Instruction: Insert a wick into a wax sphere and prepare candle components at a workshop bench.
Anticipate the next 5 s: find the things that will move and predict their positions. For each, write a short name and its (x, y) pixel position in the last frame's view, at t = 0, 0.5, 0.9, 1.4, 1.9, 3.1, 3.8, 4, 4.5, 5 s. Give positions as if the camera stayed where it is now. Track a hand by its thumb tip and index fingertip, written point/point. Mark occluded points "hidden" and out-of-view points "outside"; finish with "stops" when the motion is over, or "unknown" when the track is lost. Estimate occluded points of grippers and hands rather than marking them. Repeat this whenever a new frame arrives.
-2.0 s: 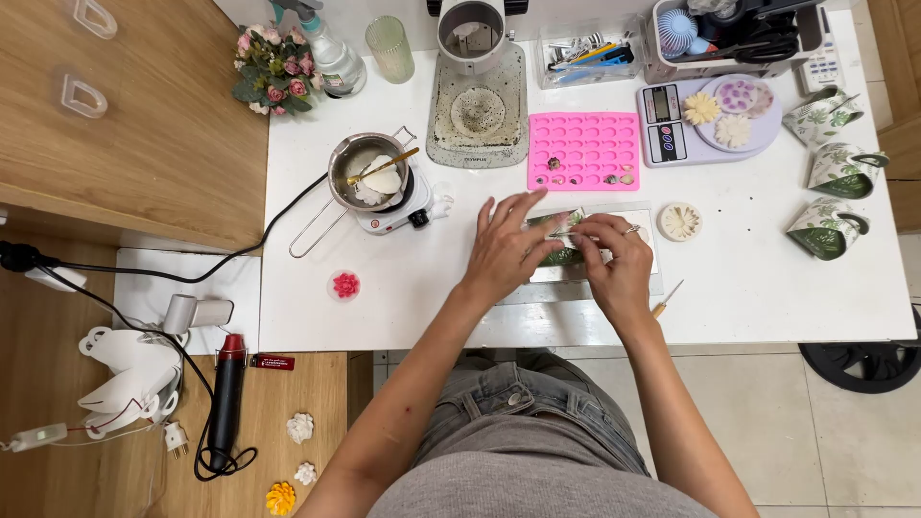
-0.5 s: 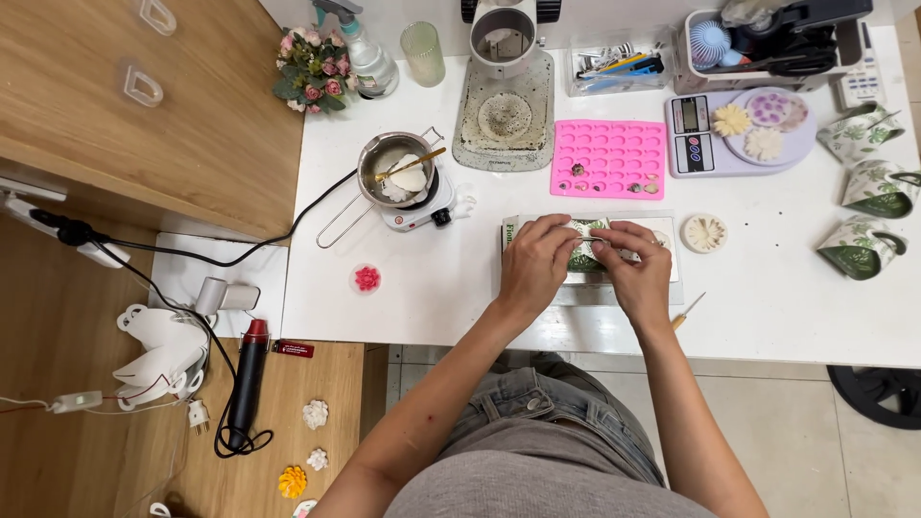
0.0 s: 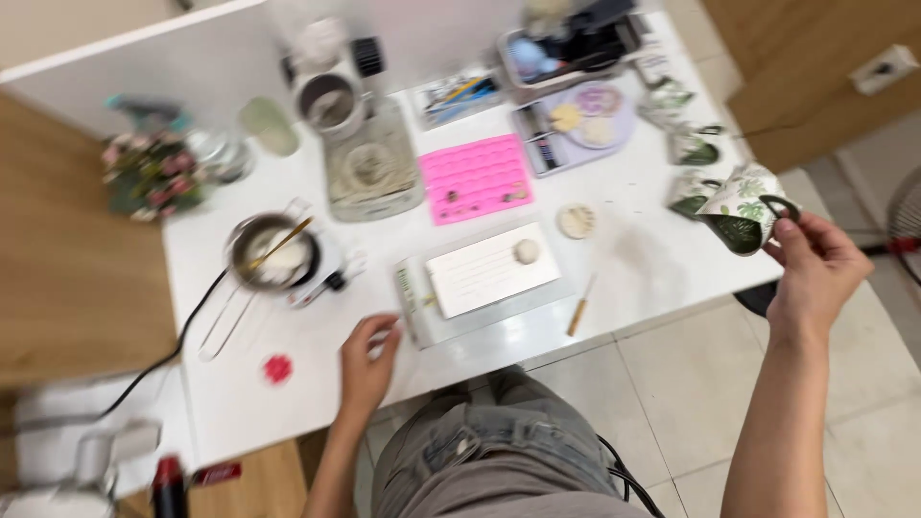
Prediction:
green leaf-patterned gift box: (745, 209) (645, 203) (625, 154) stops
white wax sphere: (527, 250) (527, 250) (527, 250) (527, 250) (487, 256) (469, 246) stops
wooden-handled awl: (580, 308) (580, 308) (580, 308) (580, 308) (580, 308) (563, 223) (490, 213) (488, 213) (488, 221) hidden
left hand: (397, 329)/(398, 316) (418, 331)/(421, 326) (414, 351)/(415, 350) (393, 403)/(396, 401) (378, 422)/(379, 418) (484, 251)/(459, 234) stops
right hand: (786, 223)/(792, 213) (660, 204)/(661, 199) (669, 136)/(674, 139) (526, 227)/(514, 191) (499, 269)/(486, 242) (562, 231)/(546, 206) (477, 222)/(478, 225) (475, 223)/(479, 225) (471, 243)/(470, 224) (443, 198)/(478, 221)

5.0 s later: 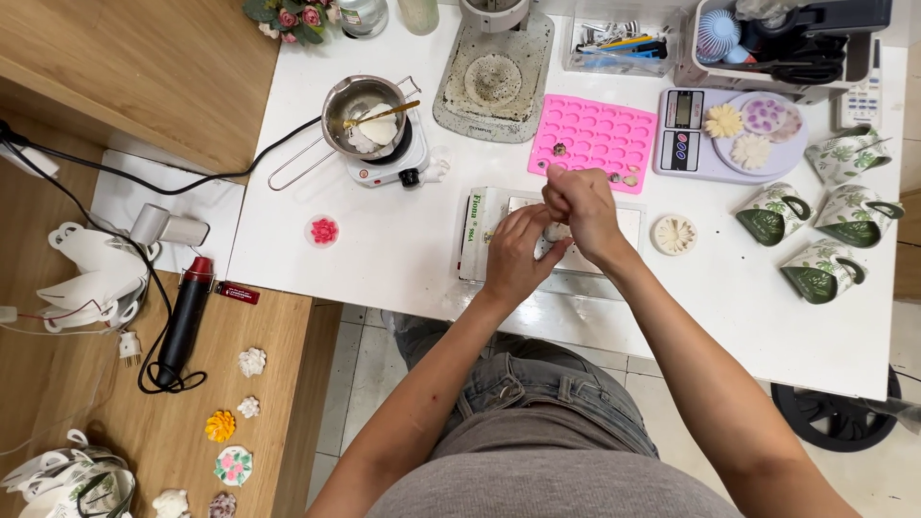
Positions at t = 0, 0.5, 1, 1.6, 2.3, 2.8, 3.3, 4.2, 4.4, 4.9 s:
white wax sphere: (554, 233) (554, 233) (558, 233) (551, 240) (550, 241) (565, 242) (589, 245) (651, 229) (649, 234) (663, 250)
wooden-handled awl: hidden hidden hidden hidden hidden hidden hidden (681, 238) (676, 235) (662, 227)
left hand: (570, 239)/(555, 214) (568, 242)/(555, 217) (571, 240)/(555, 215) (577, 264)/(552, 209) (571, 256)/(553, 212) (571, 261)/(555, 208) (570, 259)/(555, 205) (676, 268)/(662, 196) (674, 272)/(664, 209) (694, 301)/(676, 244)
right hand: (557, 167)/(578, 209) (555, 180)/(577, 216) (566, 190)/(585, 226) (555, 182)/(576, 220) (558, 185)/(580, 220) (587, 185)/(605, 223) (615, 190)/(631, 228) (725, 206)/(679, 212) (676, 268)/(639, 259) (686, 294)/(646, 307)

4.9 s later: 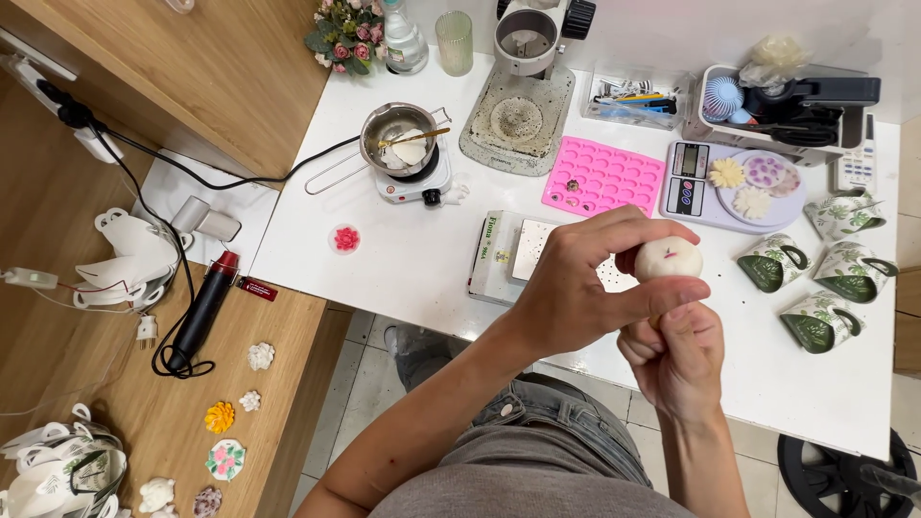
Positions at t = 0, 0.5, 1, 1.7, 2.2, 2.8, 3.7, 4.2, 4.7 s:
white wax sphere: (668, 262) (653, 262) (632, 253) (639, 259) (643, 261) (664, 265) (602, 271) (469, 150) (528, 186)
wooden-handled awl: (667, 250) (653, 241) (626, 234) (626, 239) (635, 244) (652, 241) (588, 254) (598, 328) (629, 280)
left hand: (694, 301)/(680, 252) (676, 291)/(665, 255) (643, 280)/(636, 222) (630, 275)/(621, 253) (450, 148)/(444, 143) (395, 130)/(387, 127) (648, 274)/(636, 263) (447, 120)/(495, 131) (496, 159)/(555, 170)
right hand: (686, 310)/(649, 322) (673, 301)/(643, 318) (649, 279)/(623, 288) (638, 282)/(646, 268) (649, 284)/(655, 274) (672, 289)/(676, 279) (619, 302)/(604, 292) (606, 336)/(593, 338) (632, 290)/(638, 273)

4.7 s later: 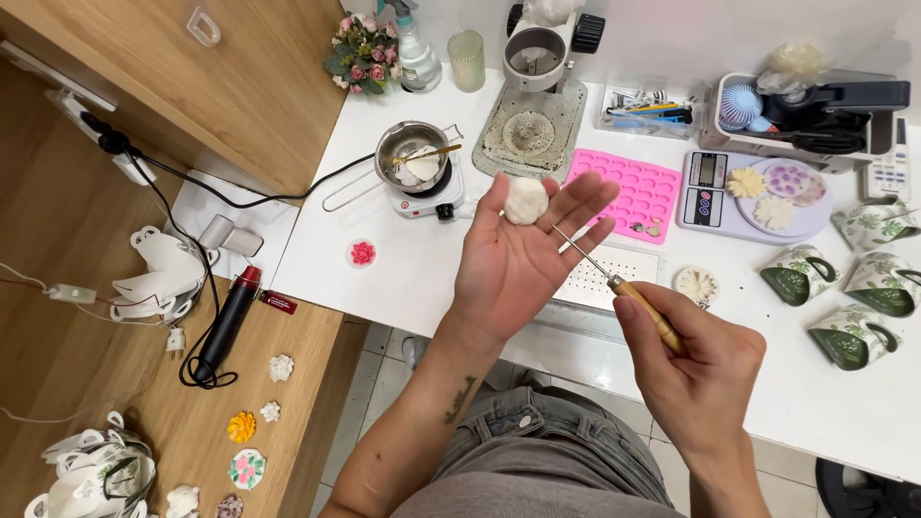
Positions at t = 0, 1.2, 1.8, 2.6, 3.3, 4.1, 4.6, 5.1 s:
white wax sphere: (525, 200) (558, 240) (568, 259) (602, 219) (519, 208) (388, 123) (367, 116) (402, 163)
wooden-handled awl: (625, 291) (650, 296) (642, 289) (649, 279) (529, 205) (397, 146) (424, 164) (429, 141)
left hand: (495, 175)/(550, 185) (570, 257)/(573, 212) (564, 274)/(577, 230) (611, 287)/(522, 142) (537, 200)/(540, 200) (377, 100)/(398, 117) (356, 97)/(383, 110) (414, 143)/(426, 139)
right hand: (628, 301)/(634, 284) (650, 303)/(662, 283) (647, 294)/(651, 277) (646, 291)/(643, 278) (543, 248)/(524, 235) (404, 143)/(395, 167) (425, 161)/(425, 185) (430, 147)/(428, 147)

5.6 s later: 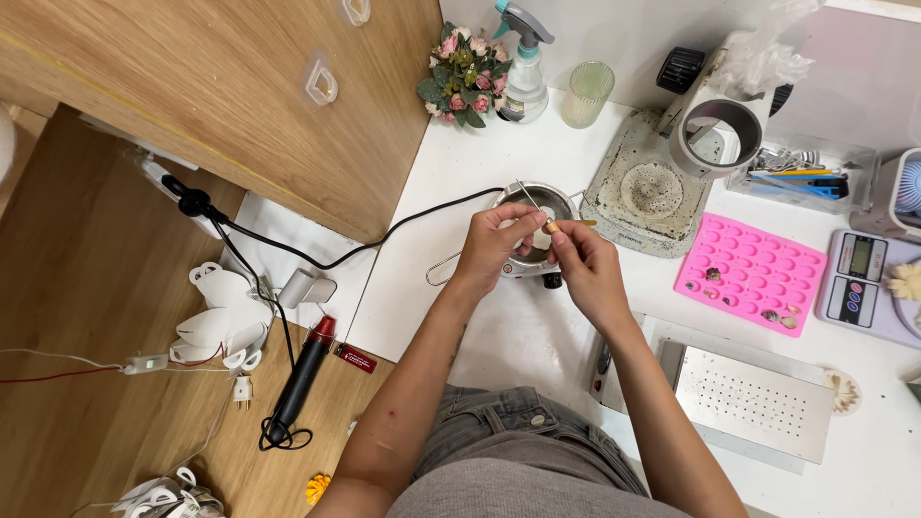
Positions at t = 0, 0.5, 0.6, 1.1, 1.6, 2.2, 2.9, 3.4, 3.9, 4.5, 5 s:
white wax sphere: (521, 242) (513, 239) hidden hidden hidden hidden (510, 222) (519, 203) (528, 201) (529, 195) (552, 201)
wooden-handled awl: (550, 226) (544, 225) (544, 226) (546, 219) (550, 219) (548, 221) (581, 220) (608, 247) (583, 246) (571, 235) (569, 235)
left hand: (540, 218)/(544, 218) (532, 214)/(543, 215) (531, 213)/(541, 214) (536, 213)/(541, 215) (535, 209)/(539, 212) (545, 218)/(548, 216) (487, 182)/(528, 189) (503, 186)/(531, 188) (519, 185)/(536, 190) (530, 192)/(525, 181) (564, 214)/(547, 164)
right hand: (557, 233)/(549, 230) (561, 227)/(532, 234) (559, 226)/(531, 233) (553, 225)/(545, 225) (550, 223)/(556, 218) (559, 222)/(547, 234) (588, 222)/(586, 217) (608, 240)/(605, 227) (578, 241)/(580, 234) (574, 235)/(573, 226) (573, 242)/(562, 233)

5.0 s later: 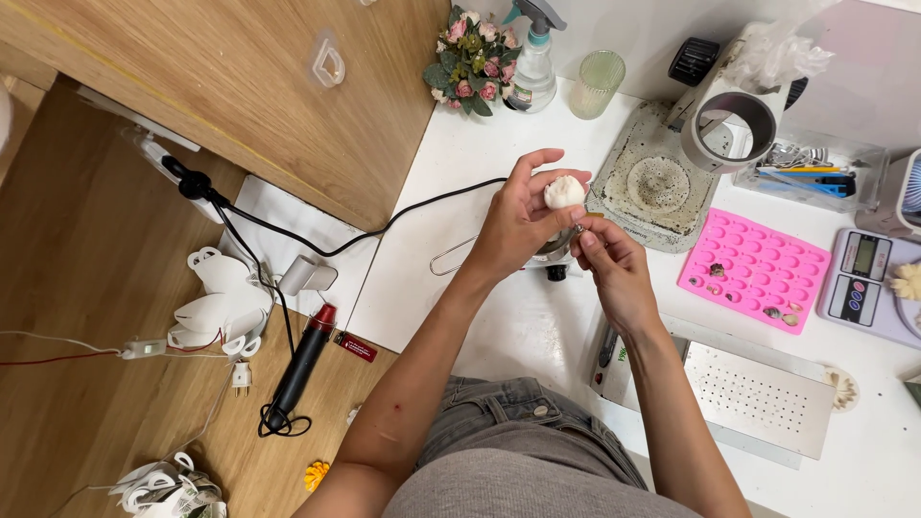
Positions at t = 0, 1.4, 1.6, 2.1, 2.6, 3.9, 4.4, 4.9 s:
white wax sphere: (564, 193) (613, 192) (631, 197) (568, 207) hidden (505, 180) (510, 223) (628, 295)
wooden-handled awl: (580, 229) (617, 217) (635, 222) (585, 232) hidden (594, 248) (823, 382) (800, 448)
left hand: (577, 207)/(560, 155) (563, 199)/(558, 145) (546, 220)/(553, 215) (594, 204)/(599, 200) (567, 185)/(578, 202) (480, 154)/(518, 173) (487, 205)/(523, 223) (615, 281)/(638, 284)
right hand: (584, 235)/(573, 226) (621, 222)/(610, 215) (644, 227)/(633, 219) (591, 238)/(573, 246) (566, 225)/(563, 248) (595, 253)/(589, 261) (812, 388)/(827, 384) (785, 443)/(799, 435)

